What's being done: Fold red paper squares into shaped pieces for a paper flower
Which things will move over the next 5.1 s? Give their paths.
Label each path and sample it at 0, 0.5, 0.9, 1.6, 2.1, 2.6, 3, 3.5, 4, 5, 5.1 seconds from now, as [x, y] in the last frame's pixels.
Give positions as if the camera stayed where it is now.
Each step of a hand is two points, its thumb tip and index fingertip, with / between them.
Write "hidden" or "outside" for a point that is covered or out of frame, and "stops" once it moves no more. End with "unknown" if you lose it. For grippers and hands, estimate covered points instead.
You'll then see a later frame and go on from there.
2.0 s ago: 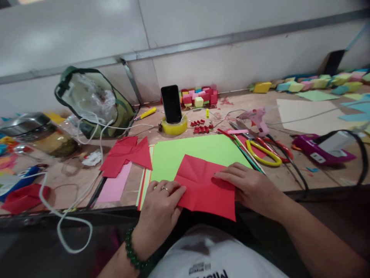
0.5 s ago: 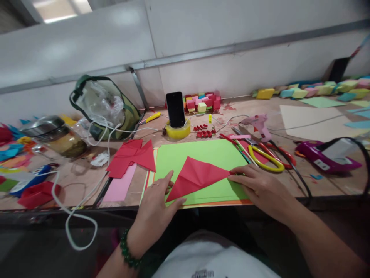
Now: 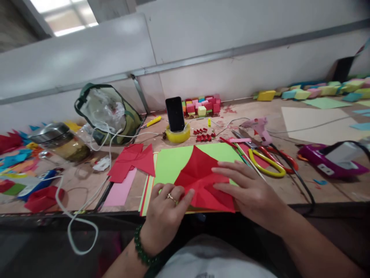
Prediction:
red paper square: [202, 182] [201, 178] [201, 179] [199, 163] [201, 178] [199, 178] [204, 177] [196, 171] [191, 167] stops
left hand: [179, 197]/[193, 190] [174, 193]/[186, 186] [173, 192]/[183, 186] [182, 178]/[176, 153] [180, 184]/[186, 163] [175, 189]/[177, 176] [176, 182]/[191, 182] [188, 203]/[190, 182] [186, 200]/[188, 191] [188, 195]/[192, 189] [188, 195]/[192, 188]
right hand: [228, 187]/[215, 184] [226, 187]/[214, 191] [228, 188]/[221, 182] [226, 182]/[217, 187] [216, 181]/[212, 166] [241, 188]/[225, 191] [241, 179]/[243, 155] [212, 196]/[204, 197] [203, 178]/[209, 182] [203, 176]/[206, 180] [203, 175]/[206, 180]

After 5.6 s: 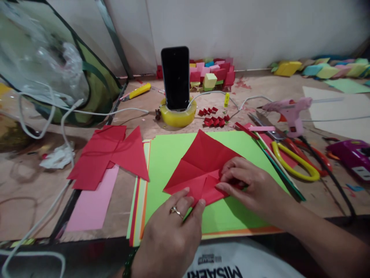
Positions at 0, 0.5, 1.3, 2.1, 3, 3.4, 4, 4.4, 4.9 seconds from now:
red paper square: [203, 168] [203, 168] [203, 168] [204, 169] [207, 170] [208, 172] [209, 169] [211, 171] [216, 176]
left hand: [197, 214]/[205, 202] [196, 214]/[204, 201] [203, 219]/[205, 203] [217, 232]/[211, 204] [215, 239]/[207, 208] [218, 243]/[208, 209] [197, 208]/[208, 199] [184, 197]/[196, 183] [205, 226]/[209, 209]
right hand: [221, 182]/[224, 188] [222, 181]/[225, 187] [222, 181]/[225, 188] [213, 197]/[214, 172] [225, 210]/[208, 209] [245, 198]/[228, 196] [267, 177]/[246, 153] [254, 194]/[244, 197] [235, 212]/[233, 215]

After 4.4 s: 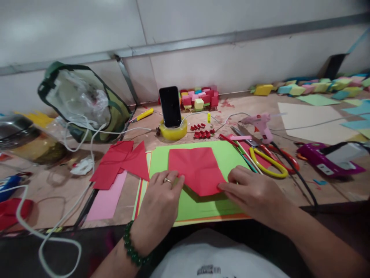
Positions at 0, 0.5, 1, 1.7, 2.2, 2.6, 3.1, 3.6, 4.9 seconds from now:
red paper square: [196, 170] [200, 174] [197, 171] [197, 170] [197, 170] [197, 170] [197, 171] [200, 172] [194, 179]
left hand: [175, 191]/[186, 180] [190, 211]/[194, 199] [186, 207]/[194, 195] [185, 207]/[194, 198] [187, 209]/[194, 198] [191, 210]/[194, 199] [192, 210]/[194, 199] [190, 210]/[194, 199] [187, 200]/[192, 191]
right hand: [226, 185]/[222, 190] [213, 200]/[212, 203] [204, 184]/[211, 187] [206, 183]/[211, 188] [205, 182]/[210, 188] [207, 183]/[209, 185] [202, 192]/[202, 160] [230, 182]/[226, 163] [223, 192]/[218, 196]

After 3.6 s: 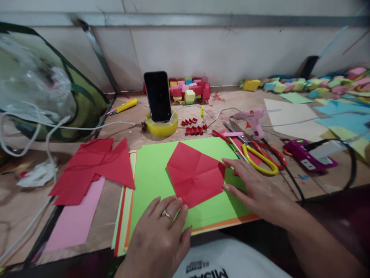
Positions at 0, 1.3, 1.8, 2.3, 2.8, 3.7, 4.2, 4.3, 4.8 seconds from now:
red paper square: [194, 174] [188, 184] [184, 187] [179, 182] [178, 182] [178, 182] [181, 182] [182, 182] [191, 183]
left hand: [185, 222]/[189, 207] [182, 211]/[186, 199] [181, 234]/[182, 217] [177, 233]/[180, 215] [176, 229]/[181, 217] [179, 231]/[185, 219] [178, 234]/[185, 219] [180, 235]/[186, 220] [184, 223]/[187, 215]
right hand: [225, 183]/[221, 163] [221, 197]/[215, 201] [205, 210]/[200, 216] [187, 189]/[194, 190] [186, 186]/[193, 189] [188, 199]/[185, 171] [217, 174]/[208, 163] [217, 172]/[205, 167] [227, 167]/[209, 159]

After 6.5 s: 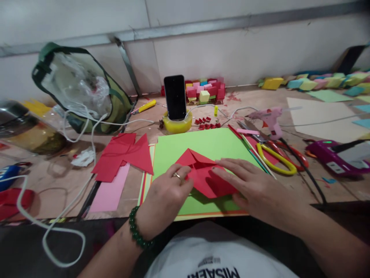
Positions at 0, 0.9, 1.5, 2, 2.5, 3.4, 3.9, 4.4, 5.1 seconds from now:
red paper square: [202, 173] [195, 170] [197, 176] [193, 176] [192, 174] [192, 173] [193, 173] [193, 172] [196, 173]
left hand: [185, 183]/[190, 184] [193, 199]/[198, 187] [190, 200]/[197, 193] [196, 213]/[195, 197] [191, 215]/[194, 205] [194, 215]/[197, 204] [194, 217]/[198, 203] [196, 219]/[201, 202] [194, 217]/[201, 205]
right hand: [235, 185]/[213, 176] [227, 202]/[205, 193] [225, 198]/[207, 197] [213, 195]/[206, 194] [201, 181]/[207, 182] [201, 180]/[206, 181] [200, 179]/[206, 182] [202, 187]/[202, 150] [213, 180]/[212, 152]

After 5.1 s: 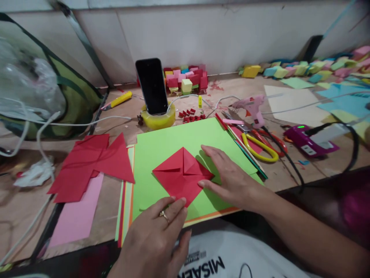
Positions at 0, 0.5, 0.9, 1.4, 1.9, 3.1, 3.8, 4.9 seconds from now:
red paper square: [183, 175] [183, 174] [182, 173] [182, 173] [181, 173] [182, 172] [186, 177] [194, 204]
left hand: [185, 226]/[191, 210] [191, 226]/[194, 200] [193, 222]/[194, 197] [192, 219]/[194, 196] [193, 221]/[195, 196] [220, 232]/[204, 187] [211, 243]/[196, 198] [189, 235]/[196, 216]
right hand: [202, 179]/[199, 148] [200, 180]/[200, 149] [202, 182]/[200, 146] [202, 177]/[200, 149] [206, 173]/[200, 151] [224, 181]/[210, 181] [224, 176]/[213, 181] [224, 219]/[210, 218]

